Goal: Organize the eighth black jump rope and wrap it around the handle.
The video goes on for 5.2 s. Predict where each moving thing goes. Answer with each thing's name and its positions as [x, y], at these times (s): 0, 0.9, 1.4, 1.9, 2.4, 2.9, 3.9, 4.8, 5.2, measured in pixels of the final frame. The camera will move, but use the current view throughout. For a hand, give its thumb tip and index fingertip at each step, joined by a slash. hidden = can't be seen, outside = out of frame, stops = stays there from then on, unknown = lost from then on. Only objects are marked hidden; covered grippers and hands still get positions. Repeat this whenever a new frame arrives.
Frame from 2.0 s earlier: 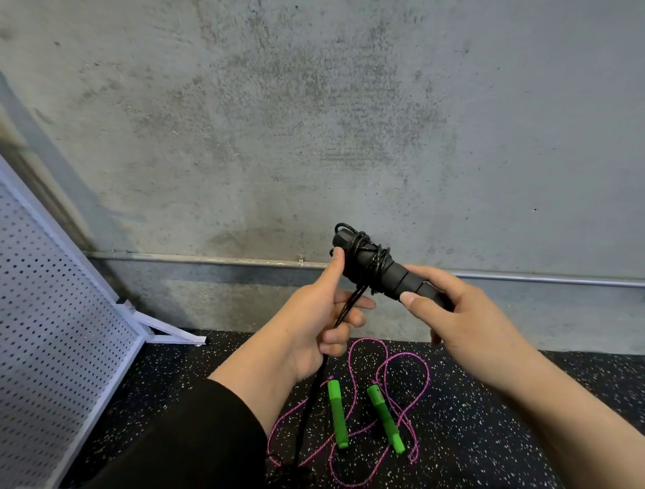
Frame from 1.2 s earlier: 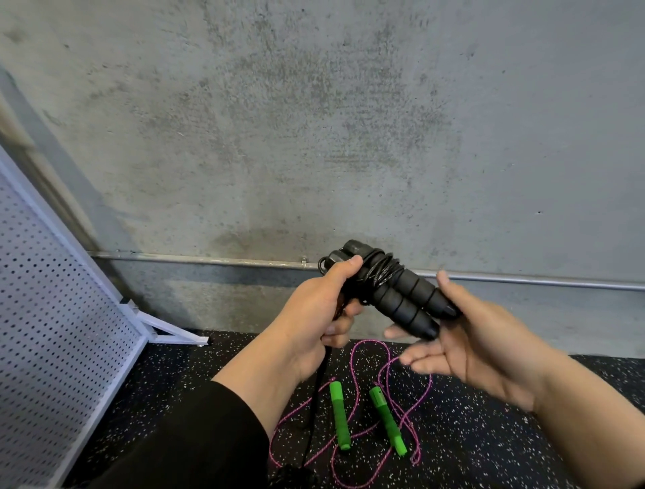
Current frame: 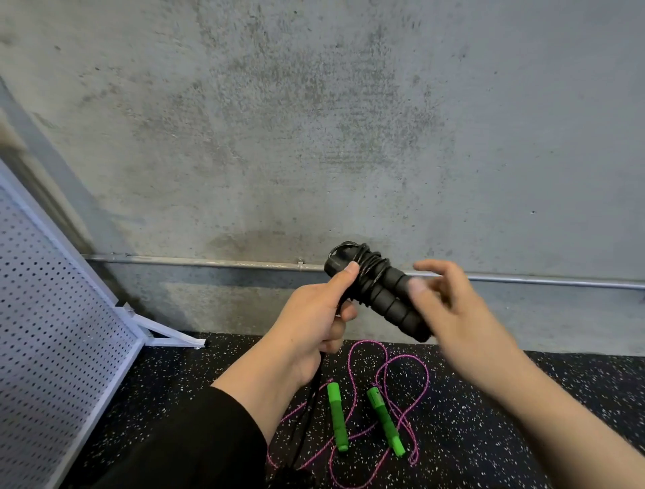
black jump rope: [379, 285] [377, 283] [375, 291] [386, 289] [386, 293] [387, 288] [393, 282] [395, 288] [392, 298]
left hand: [359, 264]/[353, 293] [358, 258]/[379, 310] [363, 260]/[369, 297] [373, 261]/[381, 301] [370, 260]/[373, 299] [360, 259]/[388, 316] [372, 262]/[386, 307] [381, 269]/[384, 305] [402, 311]/[377, 319]
right hand: [408, 281]/[407, 270] [387, 310]/[380, 268] [396, 292]/[391, 279] [387, 317]/[407, 309] [411, 286]/[370, 317] [394, 307]/[400, 272] [428, 276]/[399, 287] [393, 319]/[407, 262] [403, 300]/[409, 281]

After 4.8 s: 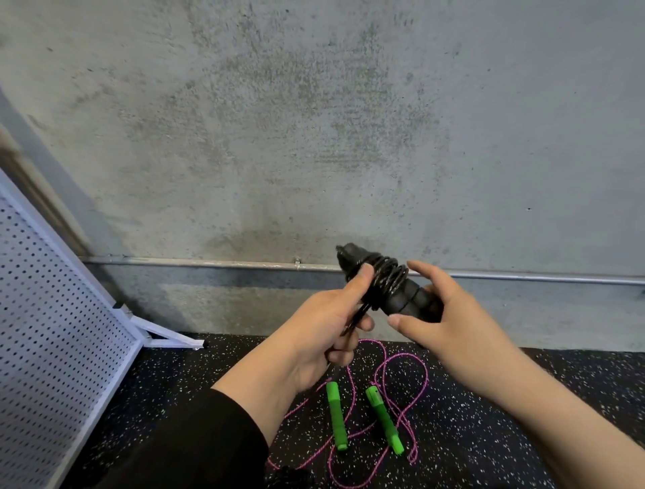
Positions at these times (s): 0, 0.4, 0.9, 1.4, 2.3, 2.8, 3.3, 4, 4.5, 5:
black jump rope: [389, 286] [386, 296] [411, 290] [390, 299] [394, 313] [381, 341] [408, 340] [395, 334] [389, 337] [401, 337]
left hand: [375, 267]/[379, 303] [396, 309]/[371, 318] [374, 339]/[396, 326] [367, 321]/[379, 318] [356, 271]/[370, 245] [382, 290]/[386, 266] [391, 296]/[407, 265] [379, 303]/[393, 283] [375, 304]/[386, 289] [384, 317]/[395, 305]
right hand: [387, 318]/[401, 260] [397, 298]/[403, 279] [401, 300]/[414, 282] [383, 308]/[400, 271] [404, 278]/[377, 290] [375, 310]/[366, 304] [406, 324]/[389, 307] [392, 311]/[401, 296] [389, 309]/[406, 323] [398, 315]/[400, 324]

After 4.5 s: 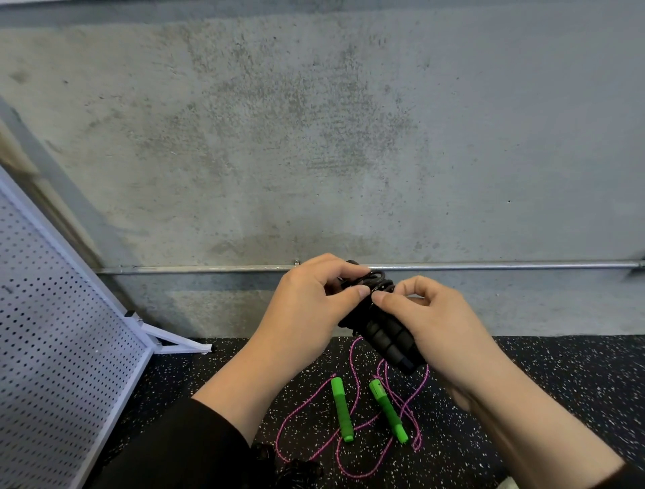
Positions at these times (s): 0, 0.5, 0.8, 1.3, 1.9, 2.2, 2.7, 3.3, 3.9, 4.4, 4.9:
black jump rope: [376, 317] [386, 316] [389, 313] [380, 316] [380, 316] [381, 316] [377, 315] [371, 305] [383, 319] [373, 316] [373, 311]
left hand: [363, 289]/[371, 275] [371, 300]/[379, 289] [365, 300]/[376, 289] [357, 299]/[365, 290] [360, 300]/[366, 292] [355, 301]/[367, 292] [354, 304]/[364, 297] [358, 295]/[370, 284] [372, 306]/[392, 288] [373, 305]/[377, 281] [364, 290]/[369, 293]
right hand: [374, 292]/[390, 304] [383, 298]/[385, 305] [393, 292]/[391, 300] [379, 305]/[389, 277] [382, 303]/[386, 291] [384, 296]/[389, 290] [382, 300]/[383, 294] [379, 299]/[376, 289] [386, 299]/[381, 306] [371, 303]/[376, 276] [365, 320]/[354, 268]

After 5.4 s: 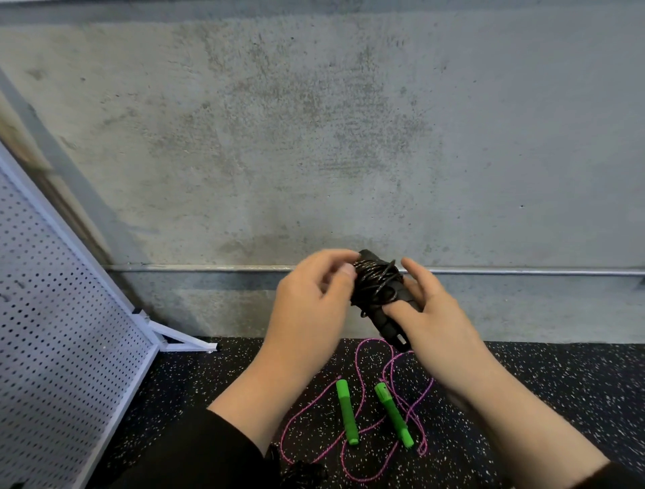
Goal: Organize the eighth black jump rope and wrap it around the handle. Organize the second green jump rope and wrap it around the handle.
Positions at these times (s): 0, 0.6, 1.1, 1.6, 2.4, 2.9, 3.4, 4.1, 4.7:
black jump rope: [380, 296] [327, 325] [288, 378] [295, 458] [292, 477] hidden hidden hidden hidden
green-handled jump rope with pink cord: [348, 411] [348, 411] [348, 411] [348, 411] [348, 411] [348, 411] [347, 406] [352, 328] [420, 278]
left hand: [347, 265]/[361, 255] [318, 288]/[321, 289] [279, 331]/[287, 344] [284, 429]/[291, 435] unknown
right hand: [383, 299]/[399, 251] [333, 318]/[347, 283] [292, 374]/[300, 353] [299, 457]/[306, 442] [278, 481]/[282, 470] [322, 438]/[331, 433] [339, 438]/[339, 430] [358, 330]/[351, 337] [435, 286]/[413, 291]

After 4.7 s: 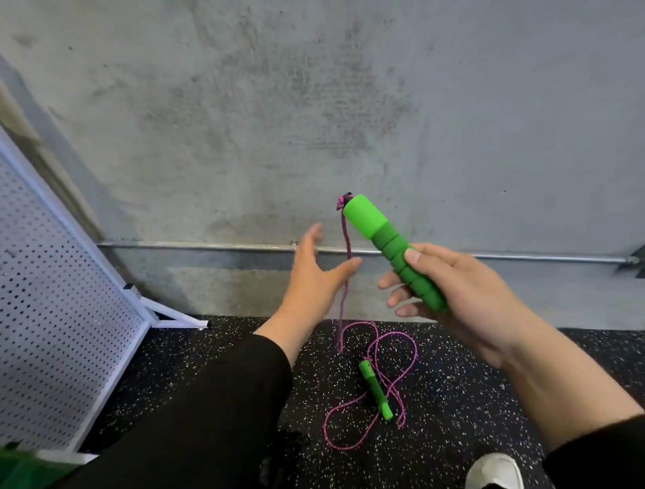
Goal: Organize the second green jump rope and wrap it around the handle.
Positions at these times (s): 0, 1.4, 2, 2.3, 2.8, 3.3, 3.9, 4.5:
green-handled jump rope with pink cord: [394, 250] [427, 247] [462, 206] [416, 239] [394, 246] [478, 216] [460, 219] [418, 230]
left hand: [357, 260]/[330, 238] [357, 247]/[368, 252] [369, 315]/[373, 327] [352, 252]/[363, 264] [369, 278]/[360, 306] [358, 296]/[358, 311] [360, 288]/[362, 300] [355, 277]/[357, 294]
right hand: [405, 256]/[386, 261] [393, 253]/[400, 246] [425, 208]/[431, 203] [383, 239]/[391, 230] [361, 256]/[371, 245] [435, 214]/[456, 206] [415, 222]/[438, 210] [378, 234]/[398, 221]

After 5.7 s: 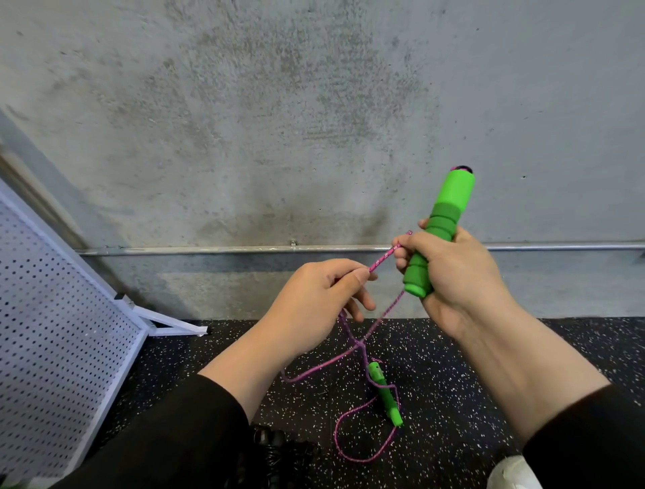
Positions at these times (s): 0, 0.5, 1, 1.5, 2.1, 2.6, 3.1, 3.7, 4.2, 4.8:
green-handled jump rope with pink cord: [440, 231] [449, 223] [470, 223] [458, 228] [417, 255] [526, 212] [474, 228] [471, 224] [459, 224] [463, 222]
left hand: [359, 272]/[373, 282] [359, 266]/[371, 280] [370, 271]/[383, 289] [377, 263]/[389, 281] [384, 269]/[380, 297] [344, 294]/[353, 311] [385, 278]/[385, 291] [384, 277]/[381, 287] [392, 267]/[388, 283] [385, 270]/[387, 291]
right hand: [395, 238]/[417, 221] [405, 226]/[430, 213] [428, 216]/[445, 214] [414, 230]/[433, 222] [377, 260]/[390, 261] [472, 209]/[495, 204] [425, 230]/[451, 220] [422, 229]/[448, 217] [415, 227]/[439, 216] [418, 225]/[440, 215]

